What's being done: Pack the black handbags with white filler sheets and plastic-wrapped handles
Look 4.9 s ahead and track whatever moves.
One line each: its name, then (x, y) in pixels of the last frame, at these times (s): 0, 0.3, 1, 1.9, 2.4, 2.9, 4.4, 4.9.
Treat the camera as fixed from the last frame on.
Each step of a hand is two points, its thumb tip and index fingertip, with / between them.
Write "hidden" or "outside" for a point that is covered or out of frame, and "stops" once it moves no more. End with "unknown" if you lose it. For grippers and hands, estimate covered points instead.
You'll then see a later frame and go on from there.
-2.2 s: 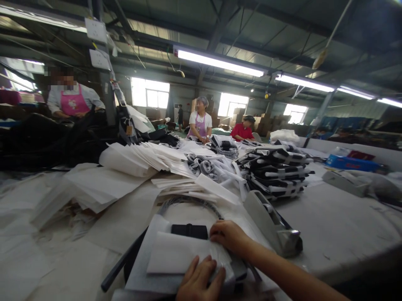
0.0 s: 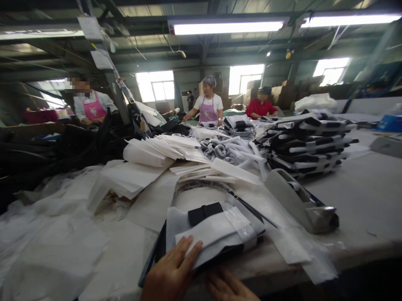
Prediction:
black handbag wrapped in white sheets: (210, 230) (208, 229) (201, 223) (198, 214) (196, 213) (195, 213) (217, 220) (208, 233)
translucent plastic strip: (286, 234) (286, 234) (286, 234) (257, 246) (241, 235) (233, 238) hidden hidden
left hand: (188, 262)/(199, 244) (186, 261)/(198, 242) (173, 252)/(180, 229) (169, 244)/(170, 219) (168, 244)/(168, 220) (166, 246)/(165, 219) (187, 252)/(204, 228) (202, 256)/(212, 242)

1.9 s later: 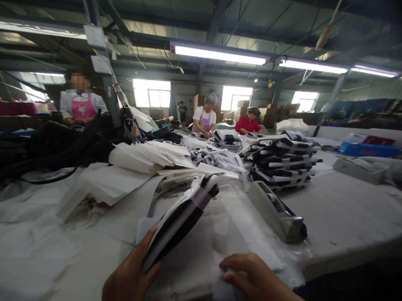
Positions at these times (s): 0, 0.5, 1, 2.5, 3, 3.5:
black handbag wrapped in white sheets: (181, 222) (179, 221) (178, 220) (199, 228) (189, 240) (182, 234)
translucent plastic strip: (232, 251) (221, 243) (214, 246) hidden hidden (172, 208)
left hand: (148, 254)/(152, 226) (146, 254)/(149, 226) (143, 256)/(147, 226) (165, 262)/(186, 235) (180, 265)/(192, 250) (94, 227)/(98, 210)
right hand: (223, 268)/(217, 264) (209, 205)/(209, 203) (204, 201)/(202, 193) (182, 300)/(177, 266) (196, 220)/(190, 220) (176, 202)/(179, 200)

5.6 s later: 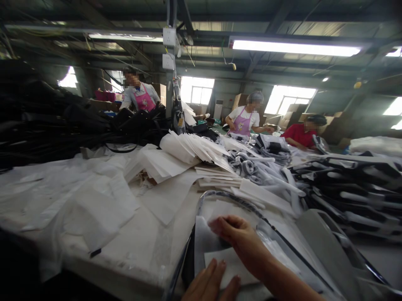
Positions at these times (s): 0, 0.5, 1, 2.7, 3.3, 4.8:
black handbag wrapped in white sheets: hidden hidden (239, 257) (236, 259) (248, 254) (241, 254)
translucent plastic strip: (210, 230) (216, 247) (222, 254) (222, 259) (226, 261) (223, 265)
right hand: (218, 221)/(214, 224) (227, 261)/(219, 265) (238, 288)/(224, 285) (201, 224)/(204, 226) outside outside

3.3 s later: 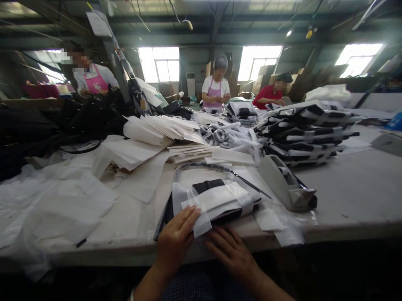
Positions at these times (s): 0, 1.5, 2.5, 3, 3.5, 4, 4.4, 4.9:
black handbag wrapped in white sheets: (214, 201) (206, 202) stops
translucent plastic strip: (197, 211) (193, 213) (188, 214) (186, 207) (188, 205) (189, 205) (190, 208) (188, 212)
left hand: (187, 224)/(198, 211) (186, 223)/(197, 213) (180, 227)/(190, 218) (185, 229)/(190, 217) (186, 227)/(191, 223) (186, 230)/(193, 228) stops
right hand: (221, 251)/(205, 244) (216, 237)/(207, 229) (199, 233)/(192, 232) (191, 226)/(190, 222) (196, 226)/(193, 226) (208, 239)/(196, 234) (207, 250)/(197, 246) (200, 263)/(191, 260)

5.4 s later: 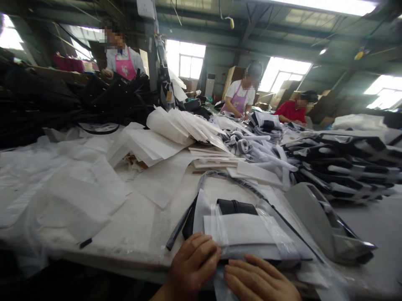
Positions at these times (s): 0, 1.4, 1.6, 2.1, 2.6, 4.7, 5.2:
translucent plastic strip: (218, 238) (218, 224) (216, 222) (217, 219) (218, 223) hidden hidden
piece of clear tape: hidden hidden hidden hidden hidden (371, 262) outside
left hand: (214, 259)/(221, 254) (209, 238)/(209, 222) (206, 235)/(212, 223) (219, 241)/(226, 238) (216, 247)/(224, 236) unknown
right hand: (244, 290)/(228, 277) (222, 229)/(227, 239) (222, 229)/(226, 236) (224, 224)/(224, 215) (220, 215)/(220, 205) (380, 265)/(361, 267) outside

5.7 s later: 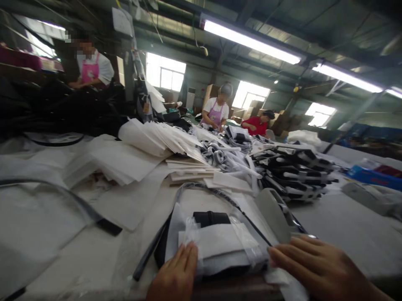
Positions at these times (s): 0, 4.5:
piece of clear tape: (269, 250) (187, 226)
right hand: (284, 261)/(270, 255) (181, 224)/(184, 215)

